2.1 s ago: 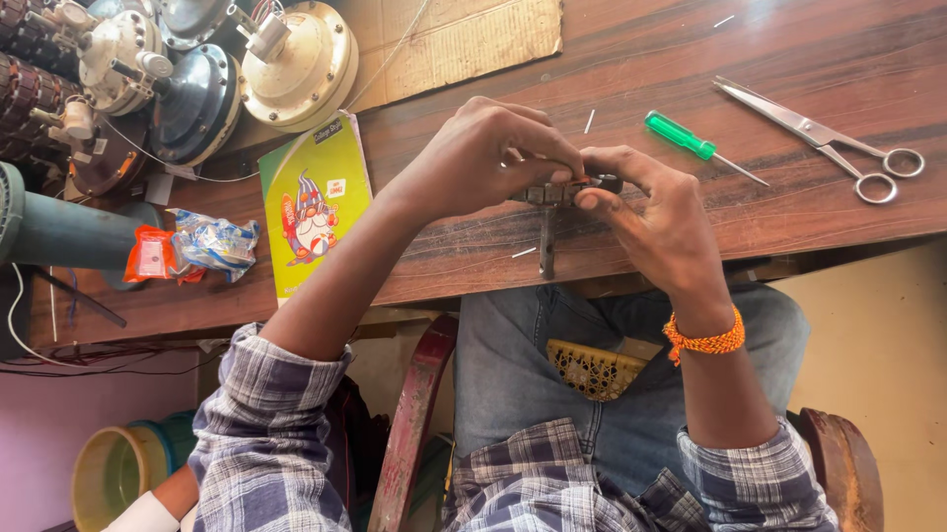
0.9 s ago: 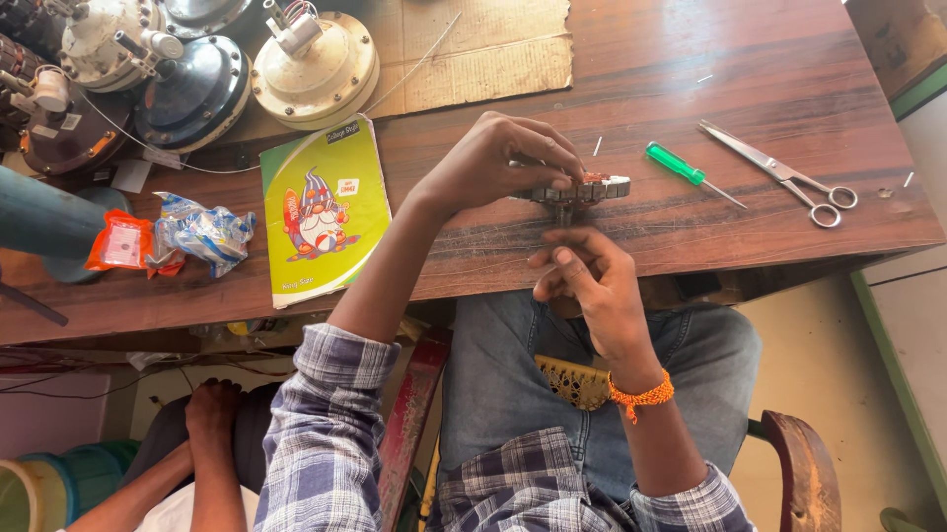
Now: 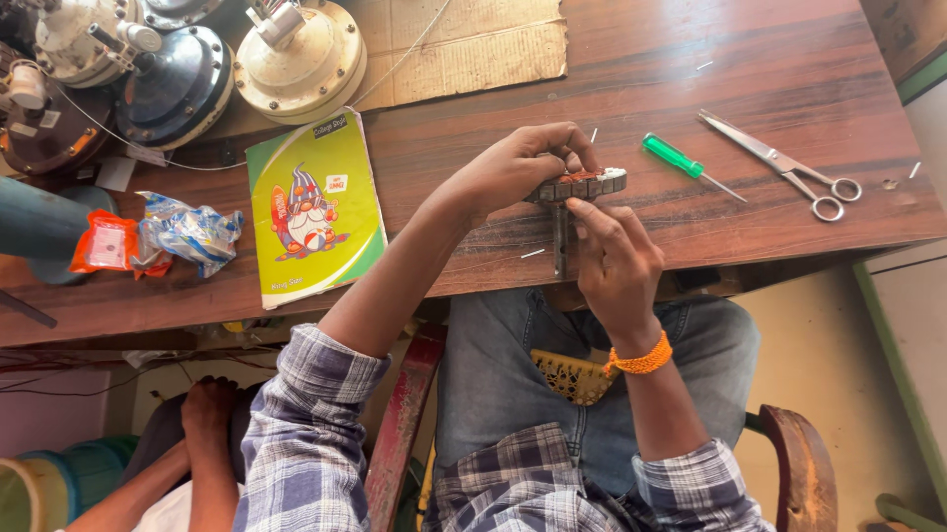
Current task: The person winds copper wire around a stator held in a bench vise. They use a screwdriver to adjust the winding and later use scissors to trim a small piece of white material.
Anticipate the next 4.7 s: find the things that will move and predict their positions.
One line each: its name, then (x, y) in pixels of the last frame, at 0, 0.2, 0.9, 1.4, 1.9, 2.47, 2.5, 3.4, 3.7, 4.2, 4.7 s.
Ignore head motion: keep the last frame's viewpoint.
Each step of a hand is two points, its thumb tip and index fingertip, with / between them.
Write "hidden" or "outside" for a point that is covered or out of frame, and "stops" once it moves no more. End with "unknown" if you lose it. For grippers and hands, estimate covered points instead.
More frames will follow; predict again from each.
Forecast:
left hand: (573, 167)/(589, 171) (572, 165)/(590, 172) (574, 167)/(588, 169) (567, 166)/(580, 171) (558, 207)/(574, 161) (559, 233)/(577, 168) (559, 235)/(578, 169) (579, 221)/(582, 169) (579, 215)/(580, 167) stops
right hand: (584, 221)/(574, 200) (584, 230)/(570, 207) (584, 229)/(581, 201) (588, 234)/(579, 208) (532, 235)/(548, 217) (616, 243)/(606, 249) (615, 244)/(605, 251) (618, 330)/(610, 333) (613, 279)/(616, 268) (638, 277)/(632, 282) (621, 189)/(623, 185)

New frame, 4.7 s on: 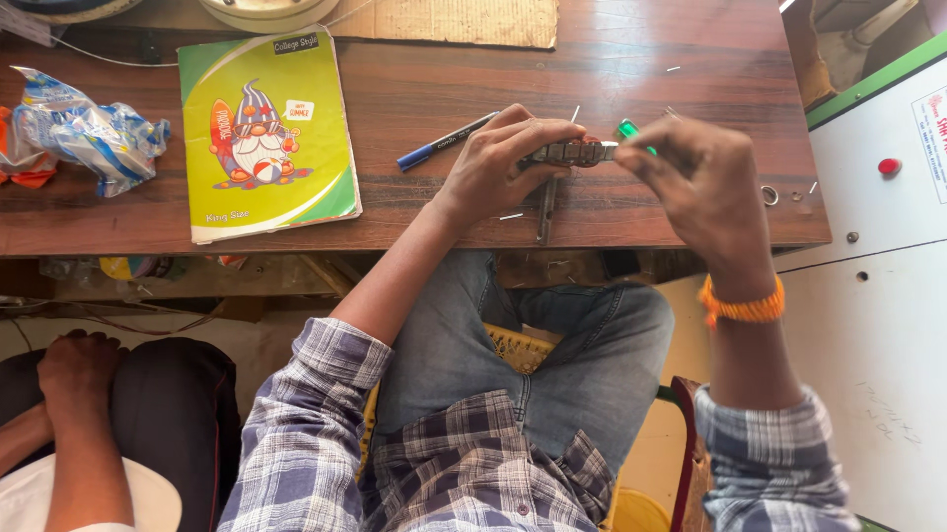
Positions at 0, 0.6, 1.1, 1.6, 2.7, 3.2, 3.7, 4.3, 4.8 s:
copper-wound stator with metal shaft: (561, 152) (562, 153) (566, 154) (541, 148) (576, 156) (564, 156) stops
left hand: (573, 175)/(585, 124) (572, 170)/(585, 119) (575, 132)/(575, 3) (570, 120)/outside (576, 162)/(583, 116) (584, 193)/(580, 141) (578, 174)/(576, 139) stops
right hand: (624, 154)/(623, 152) (581, 106)/(583, 105) (584, 98)/(596, 91) (558, 153)/(568, 152) (625, 179)/(634, 170) (602, 203)/(598, 200) (604, 162)/(610, 160) (600, 121)/(605, 120) (576, 108)/(582, 106)

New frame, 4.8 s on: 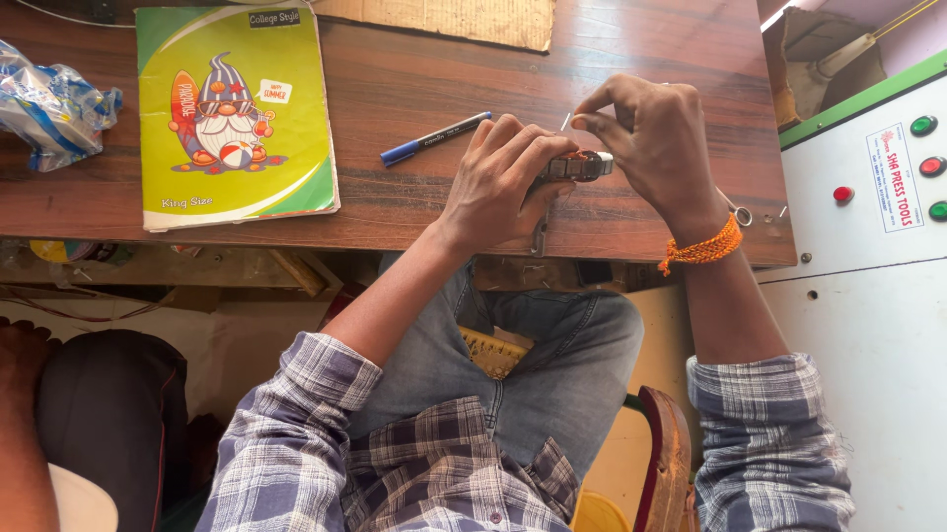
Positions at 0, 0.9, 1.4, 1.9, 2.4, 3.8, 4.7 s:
left hand: (574, 187)/(572, 144) (578, 136)/outside (546, 152)/(603, 39) (573, 176)/(587, 126) (571, 192)/(579, 110) (578, 129)/outside (574, 176)/(603, 115)
right hand: (575, 114)/(582, 113) (562, 147)/(577, 144) (527, 198)/(532, 211) (595, 193)/(599, 188) (598, 161)/(607, 153) (559, 126)/(568, 120) (590, 180)/(595, 193)

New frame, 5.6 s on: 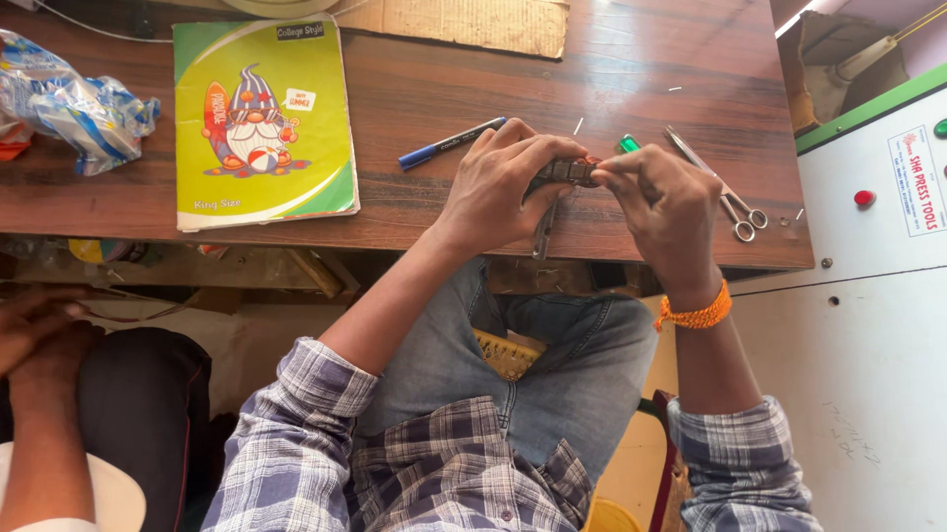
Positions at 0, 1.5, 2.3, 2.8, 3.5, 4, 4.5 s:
left hand: (570, 192)/(579, 154) (574, 156)/(546, 45) (556, 150)/(584, 26) (569, 190)/(575, 141) (578, 196)/(580, 153) (576, 193)/(576, 153) (586, 165)/(570, 111)
right hand: (599, 168)/(609, 166) (582, 130)/(595, 120) (539, 201)/(545, 214) (599, 215)/(602, 214) (594, 133)/(597, 134) (595, 134)/(605, 138) (580, 122)/(592, 118)

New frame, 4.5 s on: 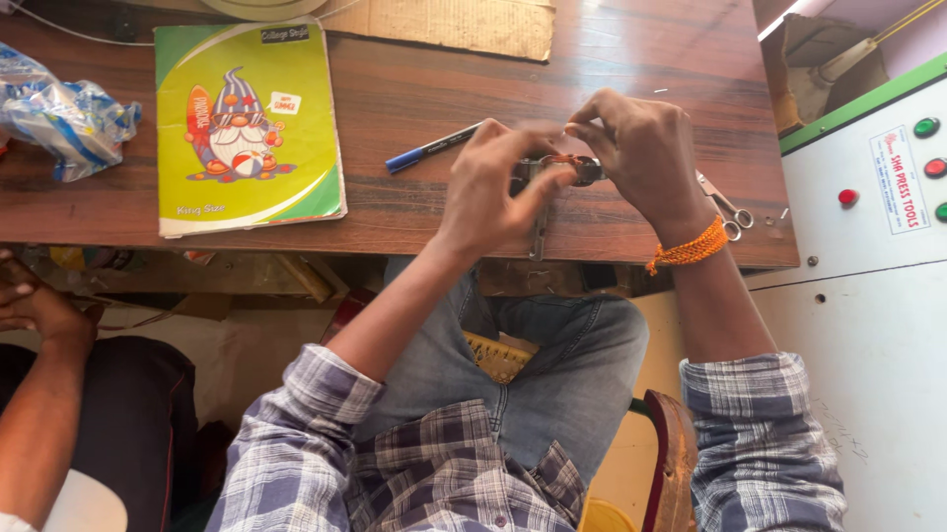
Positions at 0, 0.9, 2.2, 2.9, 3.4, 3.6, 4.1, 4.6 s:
copper-wound stator with metal shaft: (553, 170) (551, 170) (558, 176) (567, 177) (549, 181) (534, 179) (552, 179) (552, 180)
left hand: (576, 166)/(559, 112) (555, 155)/(584, 20) (574, 198)/(583, 155) (588, 170)/(572, 88) (577, 153)/(580, 22) (561, 158)/(576, 31) (554, 153)/(575, 40) (554, 166)/(574, 64)
right hand: (570, 123)/(582, 119) (535, 193)/(543, 199) (598, 146)/(604, 142) (574, 137)/(590, 129) (576, 159)/(587, 157) (553, 185)/(559, 184) (533, 211)/(538, 220) (541, 222)/(542, 223)

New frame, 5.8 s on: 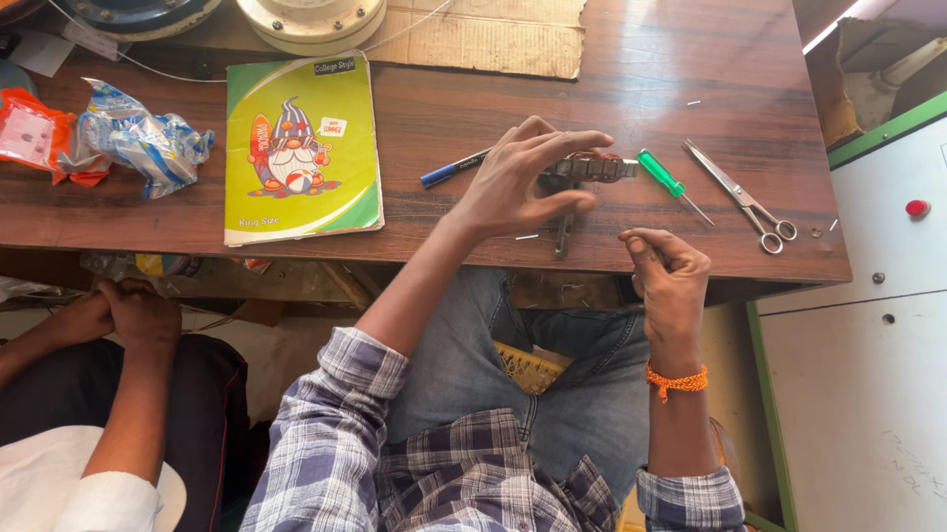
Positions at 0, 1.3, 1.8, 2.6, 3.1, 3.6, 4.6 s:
left hand: (600, 209)/(611, 142) (609, 183)/(599, 148) (603, 146)/(578, 35) (591, 174)/(625, 107) (614, 185)/(606, 147) (617, 173)/(604, 137) (593, 157)/(625, 51)
right hand: (629, 241)/(625, 237) (601, 104)/(602, 100) (598, 103)/(609, 97) (595, 196)/(602, 204) (638, 170)/(649, 166) (613, 122)/(624, 122) (589, 184)/(593, 197)

